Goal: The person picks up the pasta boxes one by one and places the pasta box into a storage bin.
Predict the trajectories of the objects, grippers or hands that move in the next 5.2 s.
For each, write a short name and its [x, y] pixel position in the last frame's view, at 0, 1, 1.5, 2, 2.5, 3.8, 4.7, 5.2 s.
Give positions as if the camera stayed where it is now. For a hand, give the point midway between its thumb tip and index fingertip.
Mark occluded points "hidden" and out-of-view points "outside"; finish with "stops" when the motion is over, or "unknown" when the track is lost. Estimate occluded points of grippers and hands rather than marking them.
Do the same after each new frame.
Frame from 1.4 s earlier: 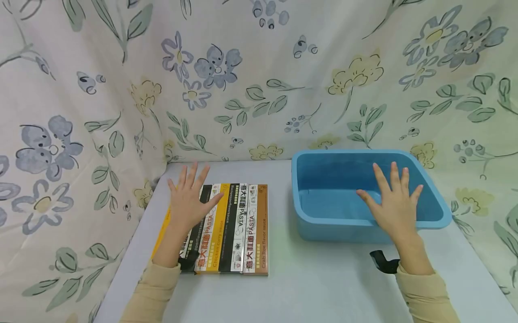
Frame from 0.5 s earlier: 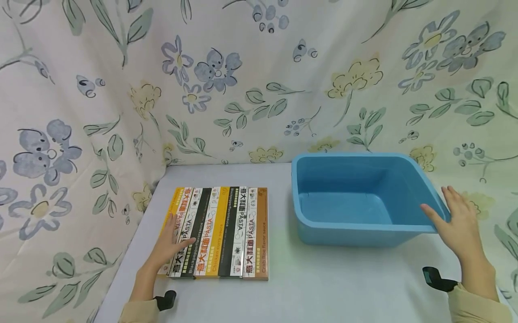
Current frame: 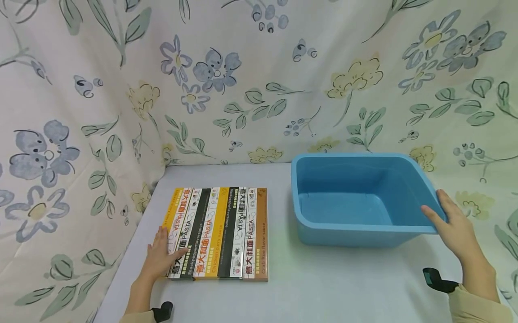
yellow and white pasta box: [173, 229] [173, 229] [174, 228] [172, 224] [171, 226] [201, 196] [267, 190] [294, 188]
left hand: [173, 240] [162, 259] [161, 263] [156, 252] [158, 253] [184, 228] [236, 218] [263, 211]

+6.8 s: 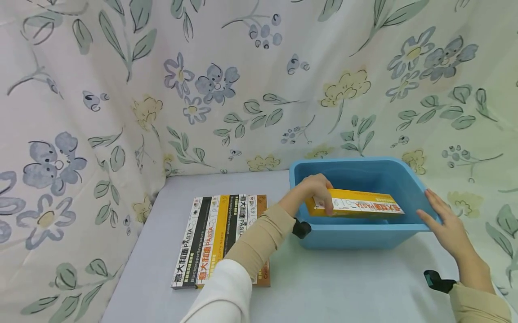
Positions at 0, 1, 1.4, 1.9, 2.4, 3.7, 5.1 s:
yellow and white pasta box: [355, 204] [358, 215] [351, 219] [348, 222] stops
left hand: [334, 202] [352, 210] [361, 211] [376, 210] [346, 194] [238, 217] [184, 278]

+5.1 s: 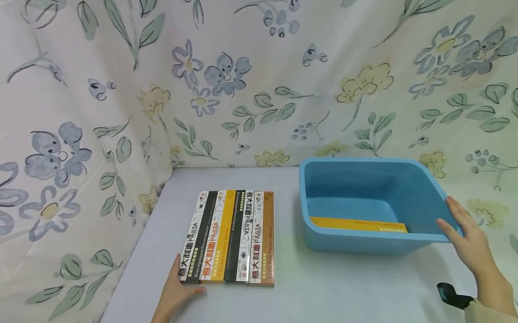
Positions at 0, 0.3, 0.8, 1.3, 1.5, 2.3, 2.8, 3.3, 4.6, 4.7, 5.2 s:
black and white pasta box: [199, 234] [199, 234] [199, 233] [198, 235] [197, 235] [191, 235] [191, 227] [203, 219] [235, 194] [237, 193] [256, 188]
left hand: [189, 273] [190, 270] [191, 268] [187, 270] [186, 272] [180, 272] [179, 266] [189, 259] [214, 230] [216, 229] [231, 222]

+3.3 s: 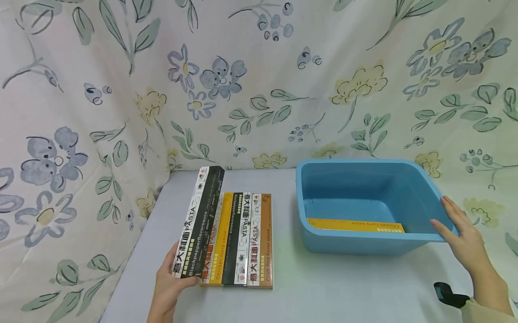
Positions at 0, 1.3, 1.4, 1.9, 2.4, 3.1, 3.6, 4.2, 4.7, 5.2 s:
black and white pasta box: [200, 222] [231, 196] [234, 195] [253, 190] [278, 186] [306, 182] [330, 182] [356, 186] [357, 197] [360, 208]
left hand: [186, 262] [211, 233] [213, 231] [228, 224] [249, 216] [273, 207] [293, 204] [316, 199] [326, 198] [335, 204]

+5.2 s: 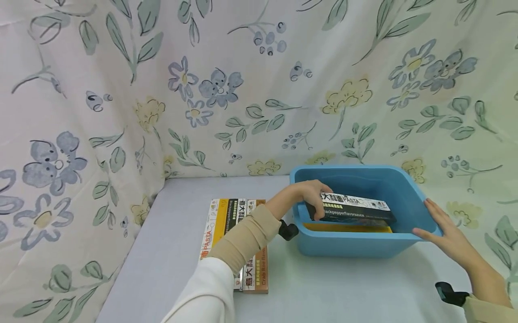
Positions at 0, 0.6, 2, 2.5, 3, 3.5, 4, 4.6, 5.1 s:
black and white pasta box: [350, 209] [348, 216] [350, 226] stops
left hand: [327, 206] [330, 211] [348, 215] [343, 207] [309, 217] [272, 228] [241, 239] [209, 264] [208, 277]

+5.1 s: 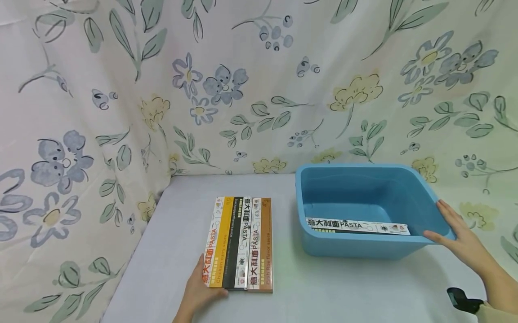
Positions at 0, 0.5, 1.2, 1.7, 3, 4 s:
yellow and white pasta box: [219, 240] [218, 241] [207, 247] [208, 248] [229, 224] [270, 196]
left hand: [213, 275] [213, 276] [198, 281] [199, 278] [216, 255] [249, 223]

